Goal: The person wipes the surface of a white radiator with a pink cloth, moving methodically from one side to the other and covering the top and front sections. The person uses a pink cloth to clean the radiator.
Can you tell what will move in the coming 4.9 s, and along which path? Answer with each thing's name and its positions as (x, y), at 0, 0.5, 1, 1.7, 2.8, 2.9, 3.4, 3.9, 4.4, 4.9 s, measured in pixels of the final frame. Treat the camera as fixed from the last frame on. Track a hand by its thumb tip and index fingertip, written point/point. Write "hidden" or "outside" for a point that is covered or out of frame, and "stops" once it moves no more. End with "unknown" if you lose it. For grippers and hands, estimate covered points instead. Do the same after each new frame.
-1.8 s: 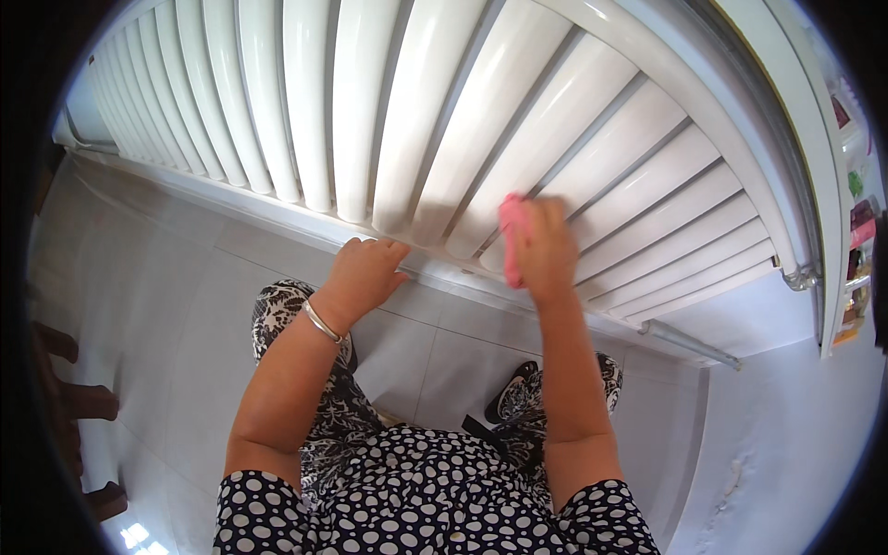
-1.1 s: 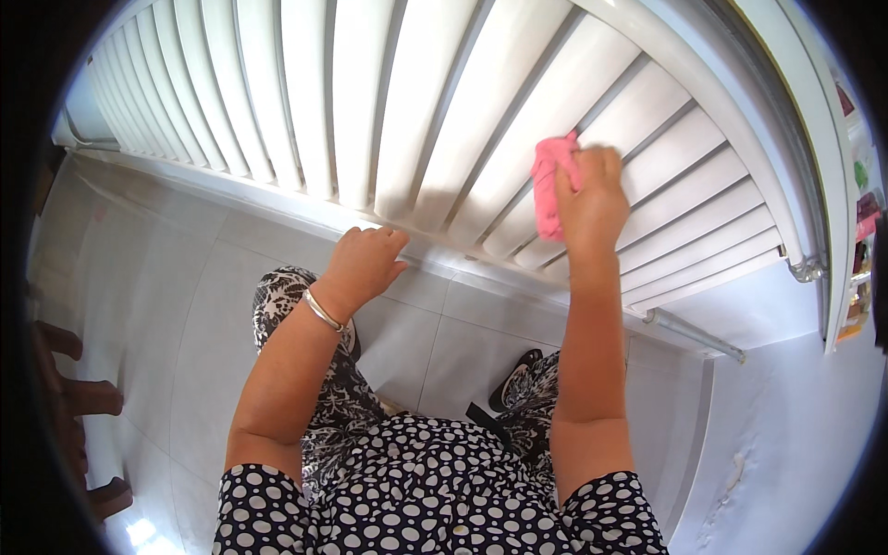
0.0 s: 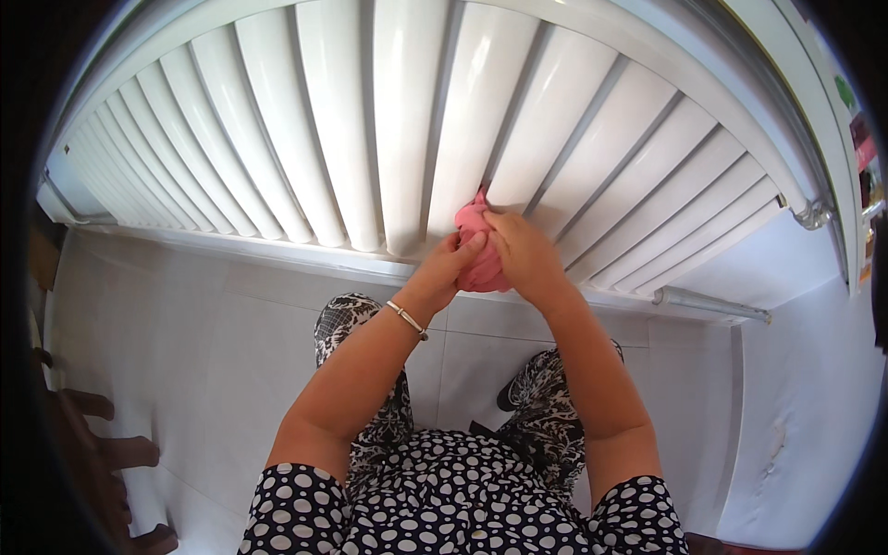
pink cloth: (480, 247) (445, 223) (523, 52) (460, 227) (492, 164) (510, 108) (490, 184) (458, 258) (471, 278) (455, 260)
left hand: (480, 233)/(485, 229) (457, 233)/(422, 187) (519, 88)/(521, 39) (462, 248)/(459, 221) (466, 177)/(491, 141) (488, 121)/(504, 79) (478, 197)/(491, 156) (449, 265)/(454, 247) (461, 278)/(449, 241) (451, 259)/(431, 226)
right hand: (491, 235)/(488, 218) (532, 220)/(524, 206) (542, 209)/(535, 202) (572, 211)/(565, 197) (562, 208)/(556, 195) (560, 209)/(555, 196) (584, 204)/(575, 195) (571, 208)/(560, 201) (495, 276)/(503, 276) (490, 270)/(477, 241)

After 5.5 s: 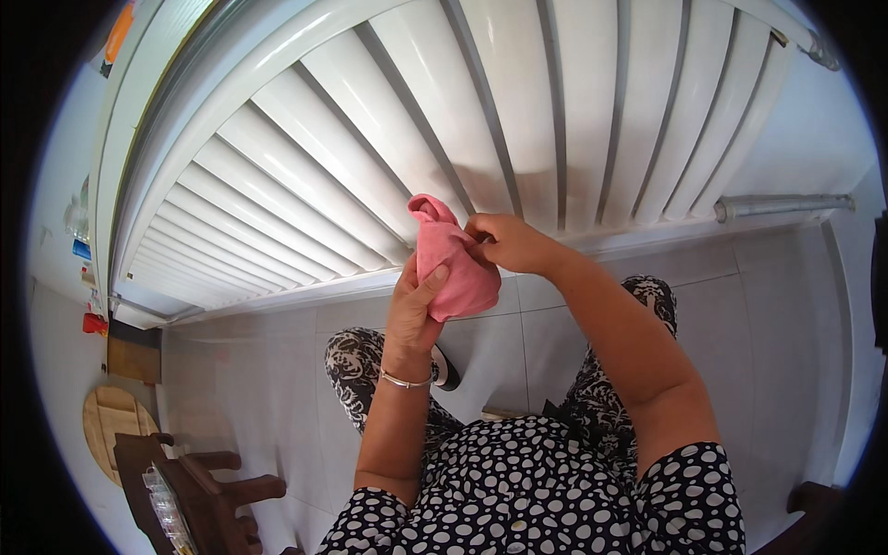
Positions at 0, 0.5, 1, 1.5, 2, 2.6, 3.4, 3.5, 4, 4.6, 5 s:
pink cloth: (452, 264) (443, 260) (312, 198) (337, 117) (427, 228) (456, 262) (391, 172) (398, 180) (447, 243) (422, 212) (334, 94)
left hand: (442, 266)/(441, 239) (444, 266)/(436, 239) (301, 204)/(305, 179) (346, 138)/(325, 120) (426, 241)/(418, 224) (455, 258)/(444, 247) (395, 185)/(376, 171) (400, 192)/(384, 179) (449, 247)/(441, 237) (424, 211)/(403, 201) (340, 102)/(312, 93)
right hand: (471, 254)/(470, 243) (461, 246)/(455, 249) (467, 221)/(454, 217) (496, 191)/(484, 190) (503, 192)/(491, 193) (497, 188)/(488, 191) (494, 191)/(489, 193) (494, 191)/(490, 192) (490, 192)/(485, 193) (494, 187)/(489, 189) (500, 183)/(497, 186)

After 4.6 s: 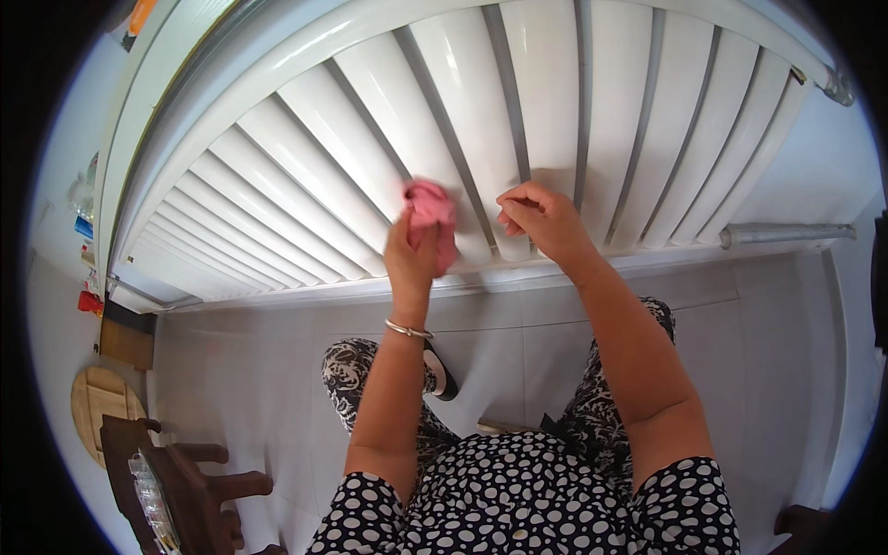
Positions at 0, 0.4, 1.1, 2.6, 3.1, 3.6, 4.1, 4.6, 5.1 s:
pink cloth: (431, 222) (355, 96) (461, 269) (478, 215) (493, 264) (434, 148) (386, 163) (448, 247) (460, 256)
left hand: (434, 222)/(413, 210) (361, 104)/(332, 93) (462, 266)/(454, 255) (463, 231)/(464, 210) (480, 274)/(484, 260) (416, 179)/(412, 135) (381, 180)/(371, 162) (442, 261)/(436, 240) (455, 272)/(444, 249)
right hand: (507, 203)/(502, 205) (514, 199)/(510, 202) (508, 205)/(501, 205) (497, 298)/(503, 290) (501, 349)/(505, 334) (505, 328)/(507, 314) (504, 330)/(509, 320) (504, 339)/(506, 327) (506, 328)/(510, 320)

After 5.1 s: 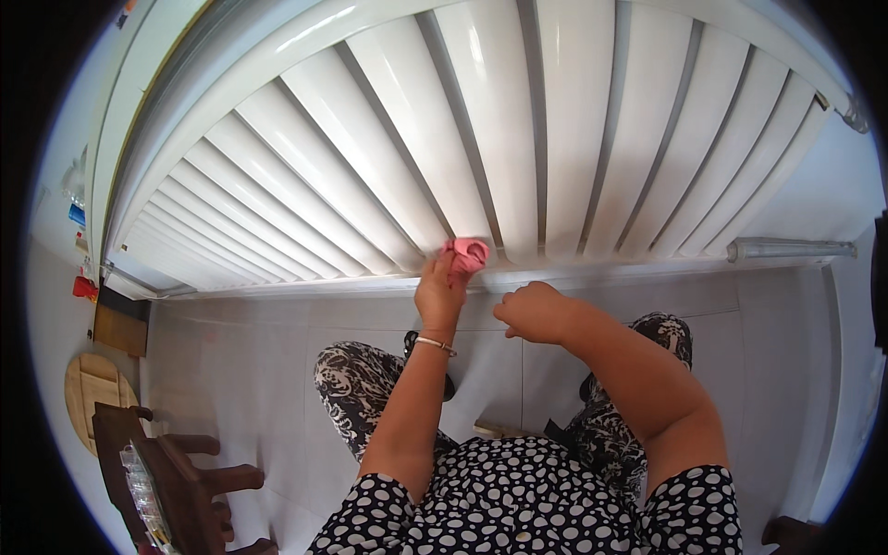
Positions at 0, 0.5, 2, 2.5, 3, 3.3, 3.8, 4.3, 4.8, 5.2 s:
pink cloth: (466, 255) (284, 92) (396, 221) (328, 146) (416, 250) (431, 271) (349, 213) (283, 158) (378, 252) (406, 277)
left hand: (460, 271)/(451, 247) (298, 105)/(267, 96) (400, 222)/(373, 211) (335, 147)/(320, 141) (417, 248)/(406, 241) (433, 267)/(425, 261) (352, 213)/(340, 207) (286, 155)/(278, 155) (378, 247)/(371, 244) (405, 273)/(401, 272)
right hand: (512, 331)/(515, 323) (515, 320)/(520, 311) (518, 315)/(520, 308) (519, 312)/(522, 305) (517, 321)/(519, 312) (516, 324)/(518, 316) (520, 312)/(523, 303) (521, 313)/(524, 305) (522, 322)/(526, 314) (521, 324)/(525, 315)

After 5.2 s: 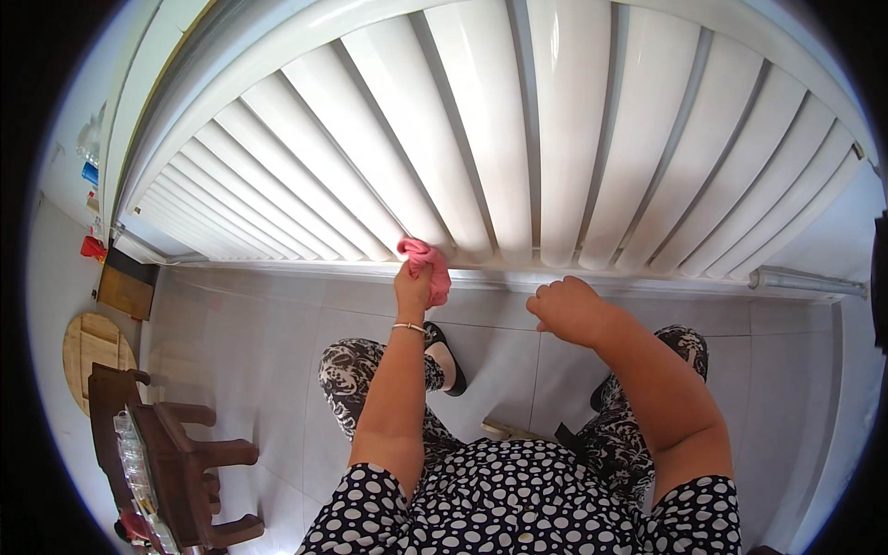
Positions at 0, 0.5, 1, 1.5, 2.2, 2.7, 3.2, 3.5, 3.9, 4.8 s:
pink cloth: (427, 266) (356, 181) (355, 173) (413, 251) (382, 211) (270, 127) (339, 218) (378, 259) (400, 269) (340, 180)
left hand: (427, 262)/(422, 261) (361, 177)/(346, 176) (361, 171)/(345, 169) (416, 243)/(407, 243) (383, 208)/(373, 212) (269, 117)/(260, 120) (337, 210)/(334, 202) (378, 250)/(376, 246) (396, 259)/(394, 257) (349, 176)/(325, 185)

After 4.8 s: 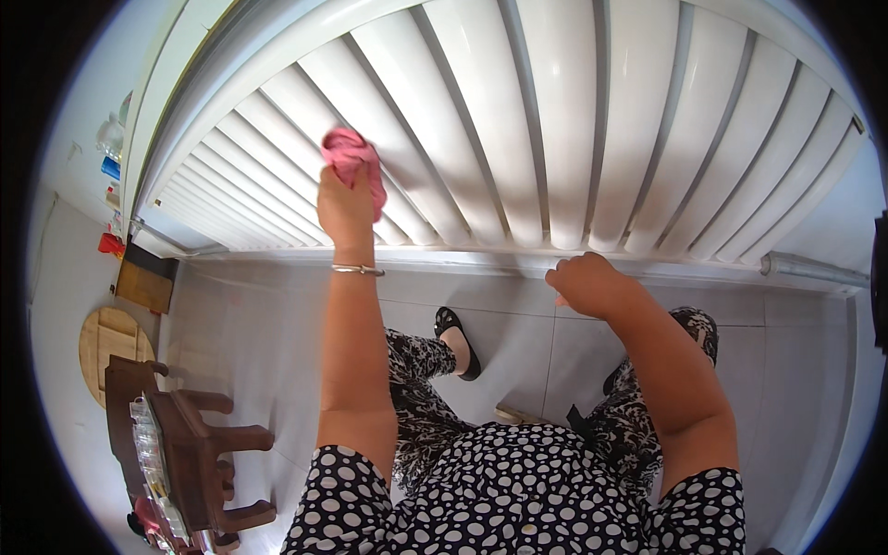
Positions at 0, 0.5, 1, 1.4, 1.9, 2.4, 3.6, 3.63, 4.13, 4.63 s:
pink cloth: (355, 166) (424, 249) (413, 218) (304, 90) (396, 201) (441, 259) (433, 189) (437, 196) (472, 250) (449, 210)
left hand: (364, 163)/(341, 172) (427, 240)/(415, 247) (415, 210)/(401, 212) (308, 83)/(289, 81) (398, 193)/(387, 189) (439, 248)/(434, 247) (436, 188)/(426, 183) (440, 194)/(431, 190) (471, 250)/(462, 244) (446, 200)/(438, 202)

